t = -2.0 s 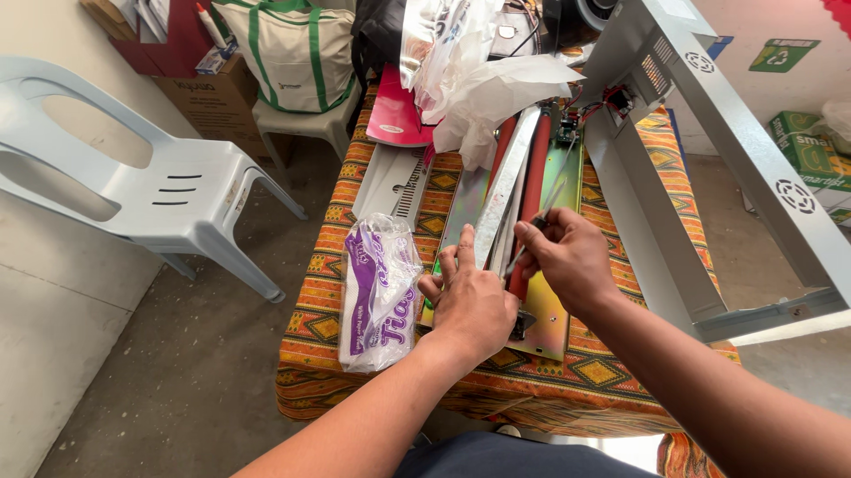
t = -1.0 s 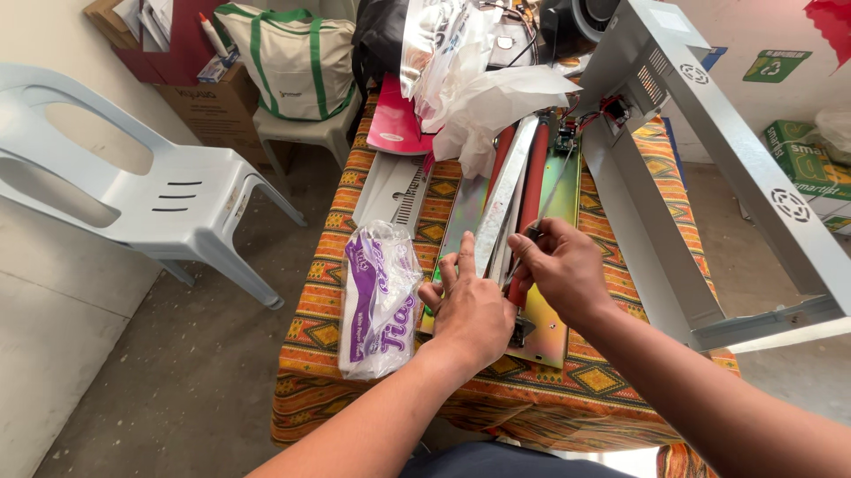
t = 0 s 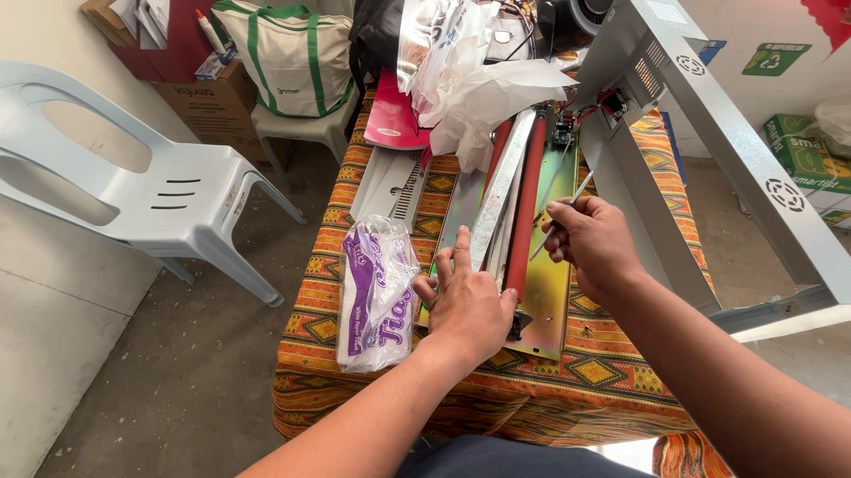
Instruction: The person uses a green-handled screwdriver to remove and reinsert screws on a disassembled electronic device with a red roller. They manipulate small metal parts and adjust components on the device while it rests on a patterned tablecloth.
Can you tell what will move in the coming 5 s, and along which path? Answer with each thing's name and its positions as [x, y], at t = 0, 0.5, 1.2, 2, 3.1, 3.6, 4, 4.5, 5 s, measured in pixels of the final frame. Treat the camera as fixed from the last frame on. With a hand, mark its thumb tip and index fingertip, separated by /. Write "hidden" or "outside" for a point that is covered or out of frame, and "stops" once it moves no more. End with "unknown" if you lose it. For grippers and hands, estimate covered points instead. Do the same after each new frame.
black-handled screwdriver: [561, 218] [577, 255] [576, 262] hidden [800, 95] [786, 72] [816, 93] [696, 153] [684, 197]
right hand: [555, 204]/[554, 208] [566, 238]/[562, 237] [549, 251]/[550, 253] [741, 117]/[708, 119] [779, 21]/[741, 36] outside [796, 20]/[761, 22] [676, 103]/[639, 117] [671, 148]/[638, 165]

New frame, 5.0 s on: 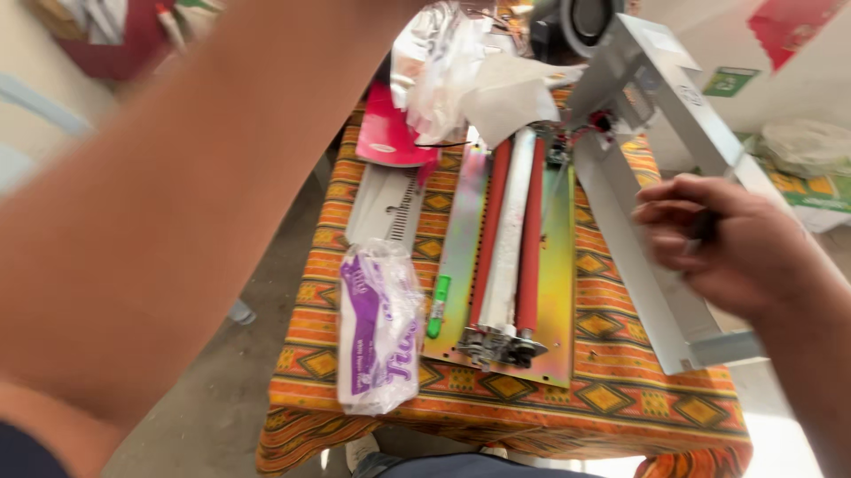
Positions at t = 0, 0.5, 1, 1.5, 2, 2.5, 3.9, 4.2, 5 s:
black-handled screwdriver: [702, 228] [599, 276] [598, 276] [583, 286] [579, 291] [588, 287] [588, 317] [587, 319] [586, 326]
long silver metal bar: [511, 228] [511, 228] [511, 228] [529, 226] stops
crumpled white tissue: hidden [435, 181] [414, 205] stops
left hand: [412, 62]/[400, 57] [416, 214]/[418, 197] [491, 267]/[484, 254] [525, 346]/[506, 337] [524, 345]/[506, 337] [521, 343]/[503, 333] [512, 351]/[494, 334] [517, 349]/[492, 332] [509, 353]/[489, 327]
right hand: [688, 181]/[656, 196] [596, 255]/[587, 265] [575, 276]/[576, 273] [557, 287]/[564, 282] [556, 292]/[561, 288] [564, 285]/[570, 282] [563, 310]/[566, 313] [563, 311]/[565, 315] [562, 320]/[564, 322]

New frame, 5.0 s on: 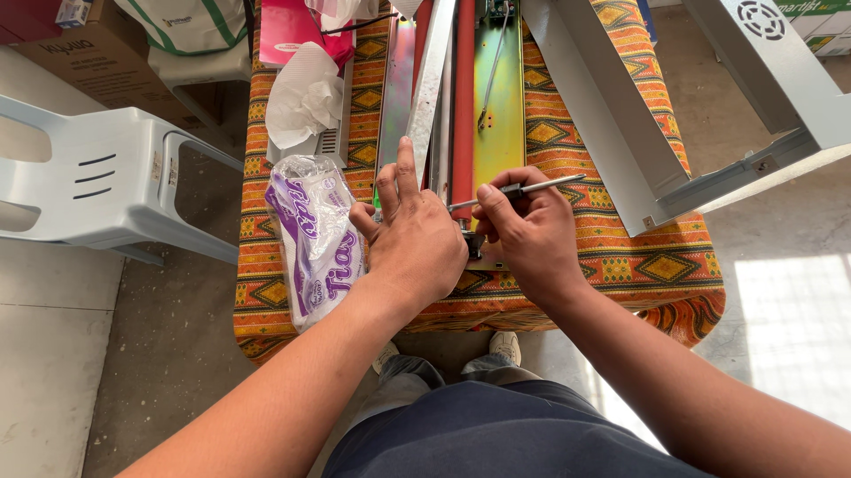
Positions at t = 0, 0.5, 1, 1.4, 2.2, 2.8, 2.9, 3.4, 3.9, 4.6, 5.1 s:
black-handled screwdriver: [512, 193] [512, 206] [509, 206] [509, 199] [514, 189] [515, 185] [514, 185] [517, 187] [522, 170] [502, 166] [498, 171]
right hand: [483, 191]/[489, 193] [481, 209]/[486, 204] [480, 209]/[485, 203] [481, 202]/[486, 198] [487, 183]/[493, 185] [488, 179]/[491, 183] [487, 179]/[491, 184] [490, 180]/[495, 183] [490, 177]/[494, 164] [475, 170]/[475, 181] [472, 172]/[469, 188]

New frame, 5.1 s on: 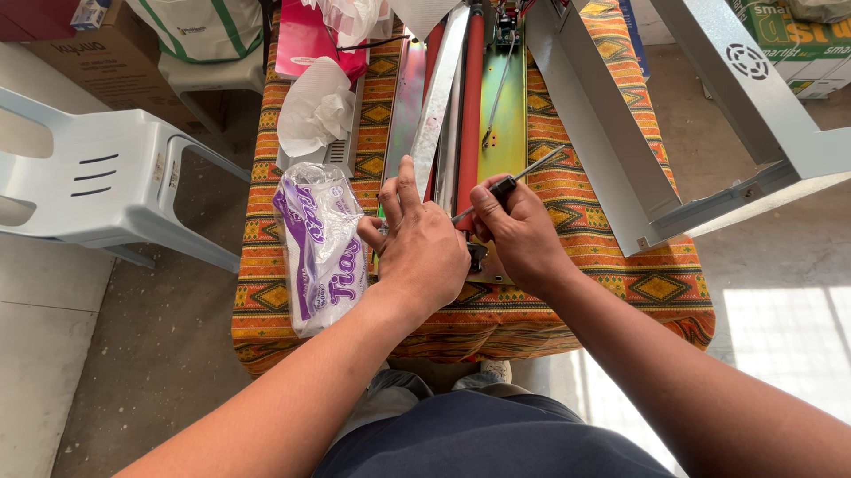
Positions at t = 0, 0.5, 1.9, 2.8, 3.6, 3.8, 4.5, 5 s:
black-handled screwdriver: [504, 187] [505, 189] [527, 168] [513, 212] [511, 219] [510, 218] [504, 193] [495, 185]
left hand: [452, 241]/[428, 229] [455, 237]/[428, 225] [454, 238]/[428, 224] [455, 213]/[439, 220] [460, 219]/[439, 226] [461, 221]/[440, 227] [441, 239]/[437, 234] [441, 229]/[434, 223]
right hand: [479, 187]/[475, 202] [484, 186]/[479, 201] [499, 169]/[495, 184] [489, 206]/[488, 214] [484, 214]/[485, 221] [481, 215]/[483, 221] [467, 186]/[478, 197] [453, 195]/[467, 206]

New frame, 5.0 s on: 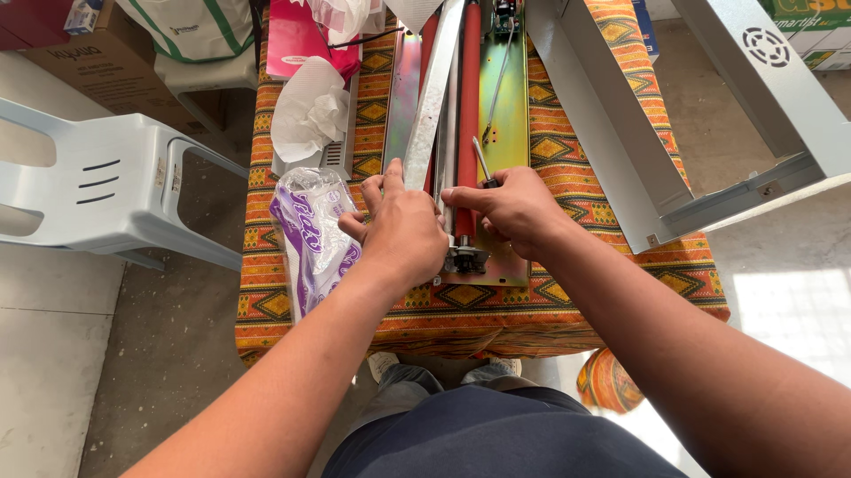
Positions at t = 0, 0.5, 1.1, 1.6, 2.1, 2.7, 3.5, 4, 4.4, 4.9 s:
left hand: [437, 230]/[430, 224] [439, 227]/[429, 216] [447, 231]/[430, 217] [447, 231]/[427, 210] [467, 226]/[439, 207] [465, 223]/[443, 204] [448, 218]/[428, 204] [448, 220]/[426, 212] [432, 228]/[429, 223] [435, 228]/[426, 223]

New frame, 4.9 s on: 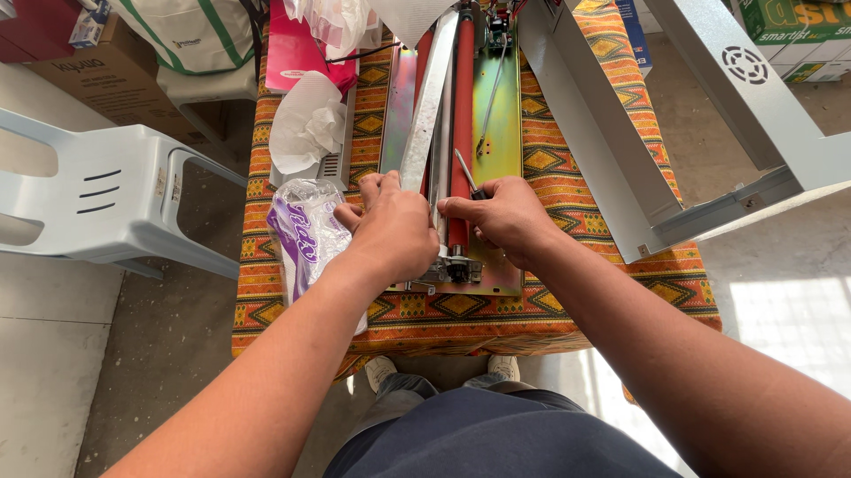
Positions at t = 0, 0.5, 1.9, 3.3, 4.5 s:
left hand: [429, 239]/[421, 234] [362, 207]/[347, 201] [434, 227]/[420, 223] [436, 227]/[422, 219] [428, 232]/[425, 223]

